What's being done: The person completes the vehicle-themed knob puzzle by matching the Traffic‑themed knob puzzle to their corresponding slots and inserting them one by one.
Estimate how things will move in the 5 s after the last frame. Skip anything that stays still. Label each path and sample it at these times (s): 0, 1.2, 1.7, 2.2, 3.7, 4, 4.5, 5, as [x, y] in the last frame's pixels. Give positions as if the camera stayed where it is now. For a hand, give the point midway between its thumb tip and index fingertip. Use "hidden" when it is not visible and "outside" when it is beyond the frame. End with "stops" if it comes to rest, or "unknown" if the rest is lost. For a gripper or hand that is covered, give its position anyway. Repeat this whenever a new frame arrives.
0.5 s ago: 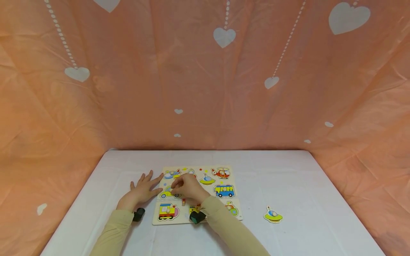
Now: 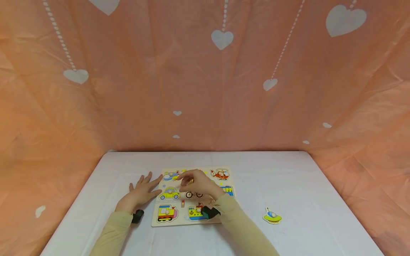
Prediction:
right hand: [176, 186] [235, 189] [253, 193] [268, 199] [272, 216] [272, 216] [271, 217] [268, 212]

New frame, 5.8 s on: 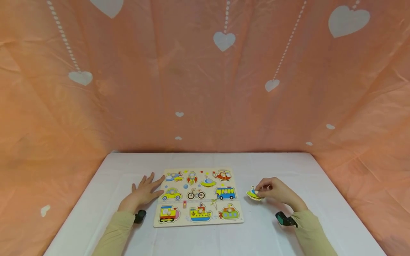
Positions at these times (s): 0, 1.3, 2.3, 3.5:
yellow and blue UFO puzzle piece: [255, 194] [215, 180] [208, 182] hidden
right hand: [255, 194] [214, 178] [207, 181] unknown

